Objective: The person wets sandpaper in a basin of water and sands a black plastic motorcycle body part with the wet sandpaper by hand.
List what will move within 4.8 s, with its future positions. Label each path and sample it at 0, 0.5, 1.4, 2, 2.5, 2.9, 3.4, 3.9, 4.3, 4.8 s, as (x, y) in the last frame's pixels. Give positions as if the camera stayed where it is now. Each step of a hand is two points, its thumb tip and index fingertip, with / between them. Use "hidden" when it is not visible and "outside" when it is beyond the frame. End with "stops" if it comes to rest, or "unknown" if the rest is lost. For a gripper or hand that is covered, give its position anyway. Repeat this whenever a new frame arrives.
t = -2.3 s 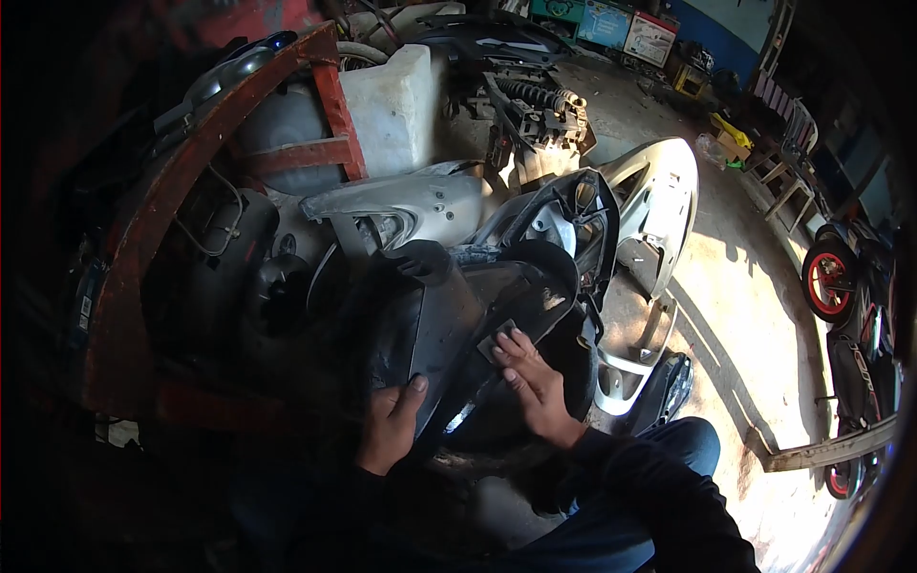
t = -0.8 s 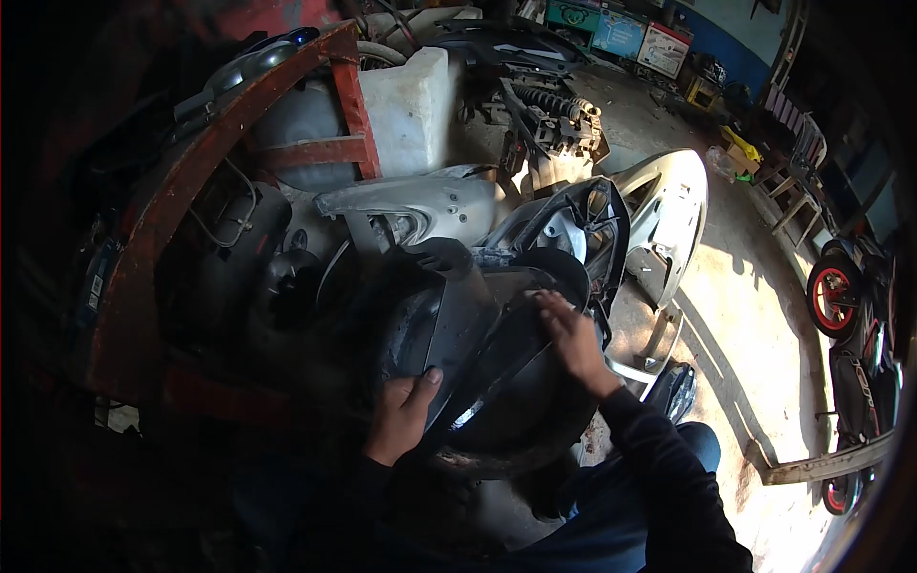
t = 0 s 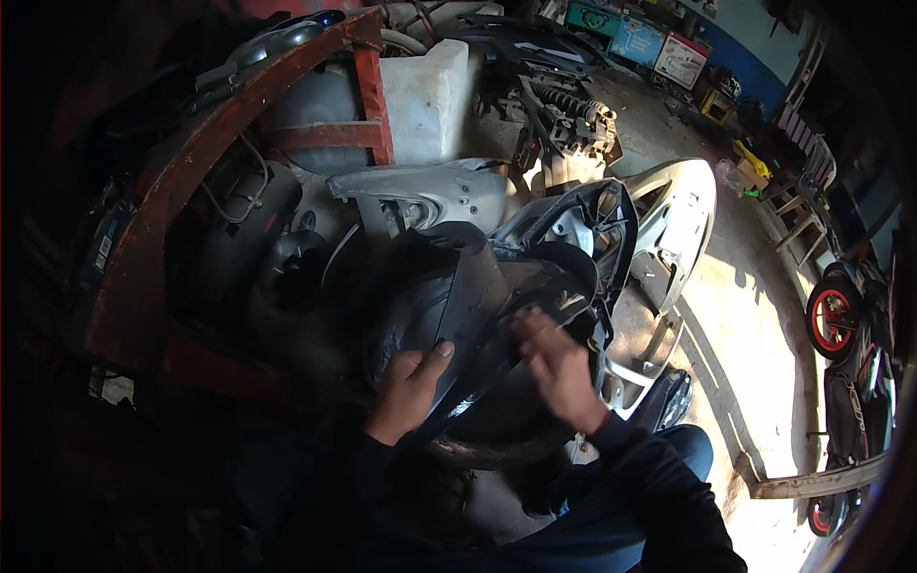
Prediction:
small folded gray sandpaper: (524, 318) (489, 338) (468, 393) (479, 377) (465, 387) (511, 323) (527, 314) (510, 347) (556, 306) (567, 305)
left hand: (446, 343)/(429, 385) (449, 337)/(453, 370) (461, 316)/(463, 355) (456, 344)/(446, 374) (449, 353)/(438, 380) (445, 365)/(432, 389) (446, 368)/(427, 397) stops
right hand: (526, 356)/(515, 338) (505, 385)/(488, 347) (486, 434)/(460, 409) (507, 400)/(485, 381) (484, 427)/(462, 403) (518, 354)/(508, 330) (530, 347)/(520, 318) (517, 383)/(502, 357) (556, 324)/(552, 306) (572, 312)/(566, 299)

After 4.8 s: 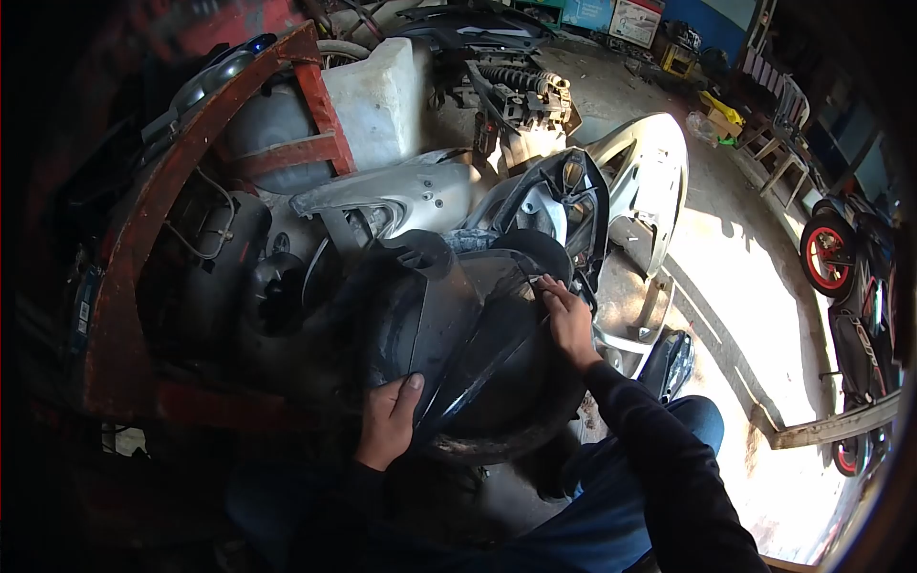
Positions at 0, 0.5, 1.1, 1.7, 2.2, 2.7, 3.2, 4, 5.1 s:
black plastic motorcycle body part: (456, 308) (456, 307) (449, 304) (436, 305) (452, 298) (446, 295) (449, 293) (435, 309) (435, 288)
small folded gray sandpaper: (542, 285) (531, 284) (511, 285) (497, 318) (516, 365) (493, 330) (525, 365) (529, 342) (476, 350)
left hand: (418, 377)/(410, 405) (416, 377)/(407, 406) (412, 368)/(403, 398) (397, 405)/(387, 417) (397, 409)/(388, 409) (397, 406)/(389, 409) (397, 409)/(391, 412) (394, 395)/(389, 394) (435, 363)/(437, 358)
right hand: (547, 292)/(540, 280) (535, 293)/(528, 277) (518, 311)/(506, 289) (513, 332)/(501, 323) (507, 364)/(512, 354) (494, 326)/(490, 322) (524, 365)/(526, 359) (524, 361)/(526, 357) (487, 352)/(470, 347)

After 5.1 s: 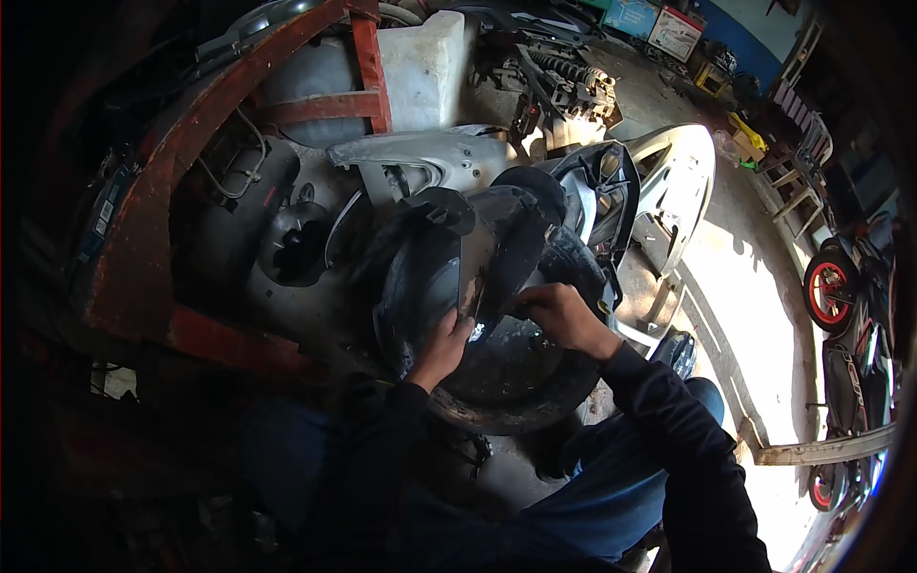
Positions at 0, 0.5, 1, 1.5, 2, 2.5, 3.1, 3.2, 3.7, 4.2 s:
black plastic motorcycle body part: (480, 246) (478, 246) (488, 226) (489, 222) (486, 222) (493, 222) (491, 222) (489, 222) (488, 224) (479, 235)
small folded gray sandpaper: (519, 308) (512, 310) (553, 287) (535, 313) (536, 307) (567, 269) hidden hidden hidden hidden
left hand: (471, 319)/(471, 316) (473, 328)/(468, 333) (462, 340)/(457, 330) (461, 336)/(454, 335) (457, 333)/(453, 330) (465, 337)/(456, 343) (462, 340)/(451, 348) (462, 339)/(449, 351) (463, 335)/(452, 348) (460, 327)/(457, 330)
right hand: (529, 310)/(513, 304) (527, 326)/(517, 301) (561, 299)/(549, 237) (544, 325)/(526, 265) (550, 313)/(525, 263) (570, 279)/(565, 217) (558, 297)/(548, 238) (557, 299)/(544, 243) (545, 320)/(519, 270) (545, 340)/(515, 288)

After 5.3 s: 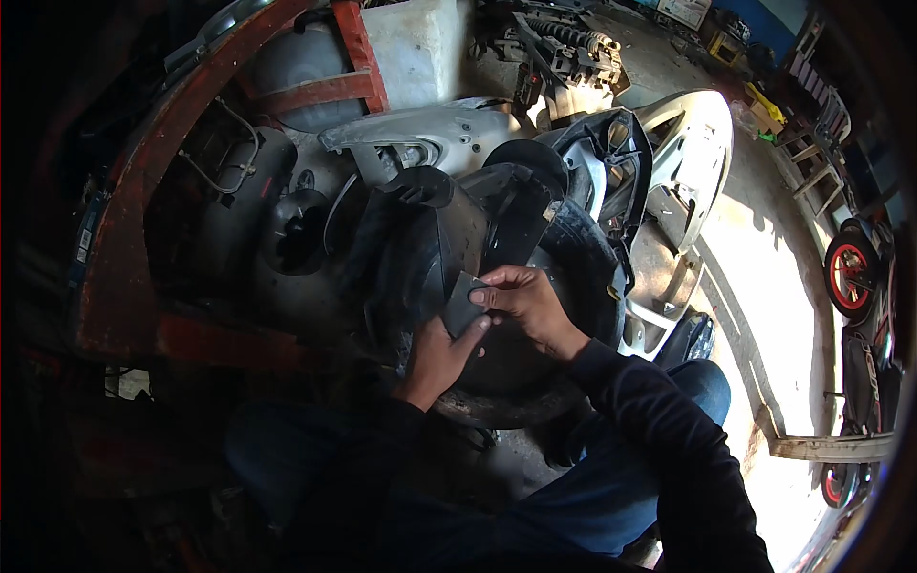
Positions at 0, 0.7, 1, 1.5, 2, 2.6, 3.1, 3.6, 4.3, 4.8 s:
black plastic motorcycle body part: (470, 229) (462, 230) (463, 232) (450, 231) (460, 228) stops
small folded gray sandpaper: (464, 302) (442, 293) (441, 290) (429, 283) (430, 280) (431, 284) (427, 282) (433, 283) stops
dark sandpaper sheet with tan backing: hidden hidden hidden (532, 284) (535, 292) (535, 290) (543, 269) (540, 291) (526, 287) (521, 289)
left hand: (481, 314)/(476, 318) (455, 303)/(460, 325) (451, 304)/(453, 322) (442, 297)/(452, 318) (446, 293)/(454, 313) (449, 298)/(450, 315) (443, 297)/(448, 314) (444, 297)/(442, 319) (449, 299)/(449, 322) (449, 301)/(451, 323)
right hand: (476, 293)/(475, 289) (516, 352)/(512, 341) (514, 369)/(516, 349) (540, 313)/(537, 288) (548, 321)/(552, 269) (554, 304)/(548, 255) (565, 296)/(562, 261) (573, 295)/(567, 285) (531, 306)/(564, 299) (540, 313)/(562, 303)

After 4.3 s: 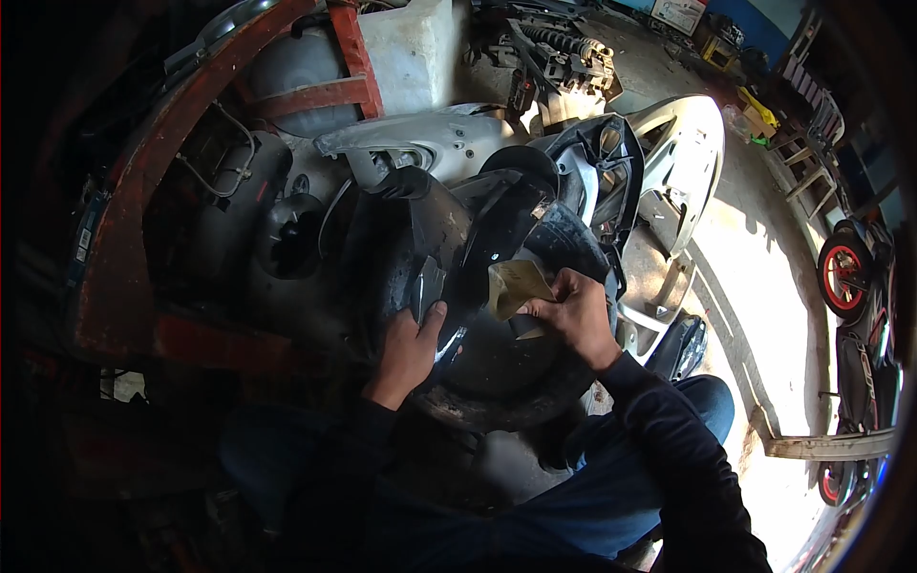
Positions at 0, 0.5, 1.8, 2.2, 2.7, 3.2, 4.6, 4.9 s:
dark sandpaper sheet with tan backing: (519, 291) (513, 292) (517, 315) (505, 295) (511, 284) (517, 284) hidden hidden
left hand: (443, 302)/(443, 325) (443, 304)/(444, 326) (431, 292)/(424, 309) (436, 294)/(434, 314) (432, 296)/(428, 313) (430, 296)/(428, 307) (428, 310)/(424, 310) (427, 306)/(421, 314)
right hand: (523, 309)/(556, 302) (532, 316)/(554, 305) (521, 337)/(515, 315) (524, 320)/(523, 296) (534, 309)/(529, 286) (548, 302)/(541, 281) (502, 372)/(497, 360) (525, 376)/(524, 370)

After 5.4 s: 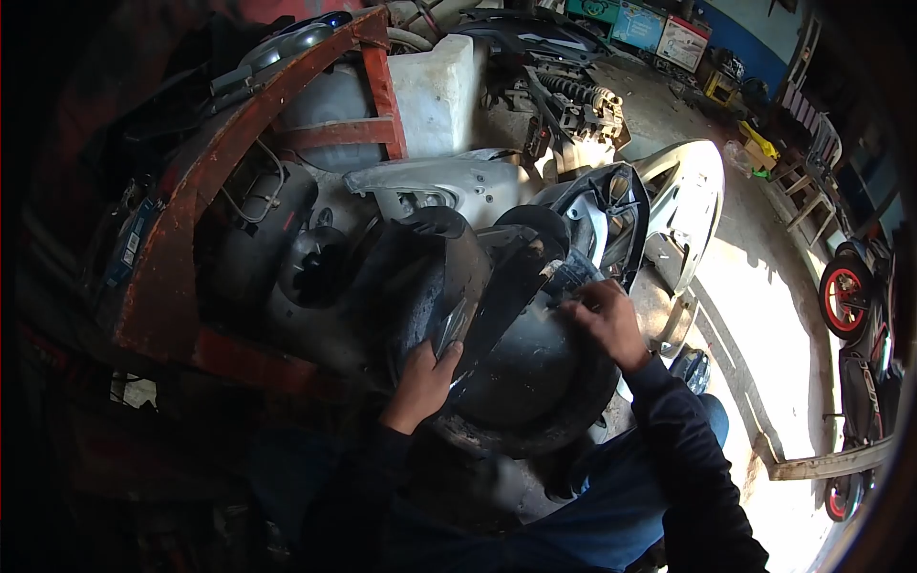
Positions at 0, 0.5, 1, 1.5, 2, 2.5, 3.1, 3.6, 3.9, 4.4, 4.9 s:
black plastic motorcycle body part: (473, 272) (475, 270) (473, 277) (475, 279) (475, 278) (481, 276) (487, 289) stops
small folded gray sandpaper: (453, 328) (444, 326) (445, 342) (449, 345) (450, 345) (456, 346) (456, 356) hidden hidden hidden hidden
dark sandpaper sheet with tan backing: (570, 281) (492, 304) (523, 274) (530, 270) (523, 270) (526, 270) (551, 310) (550, 301) (519, 307) (529, 273) (529, 281)
left hand: (458, 342)/(452, 340) (457, 340)/(450, 338) (455, 352)/(453, 356) (458, 356)/(459, 359) (461, 351)/(459, 361) (466, 351)/(462, 353) (473, 366)/(469, 366) (447, 348)/(484, 350) (478, 346)/(490, 360) (465, 352)/(473, 361) (462, 361)/(465, 371)
right hand: (563, 317)/(572, 298) (509, 339)/(490, 306) (526, 294)/(517, 273) (533, 286)/(528, 268) (526, 286)/(519, 269) (528, 284)/(524, 267) (560, 292)/(545, 289) (558, 286)/(544, 286) (524, 333)/(517, 306) (531, 294)/(526, 273) (538, 304)/(532, 281)

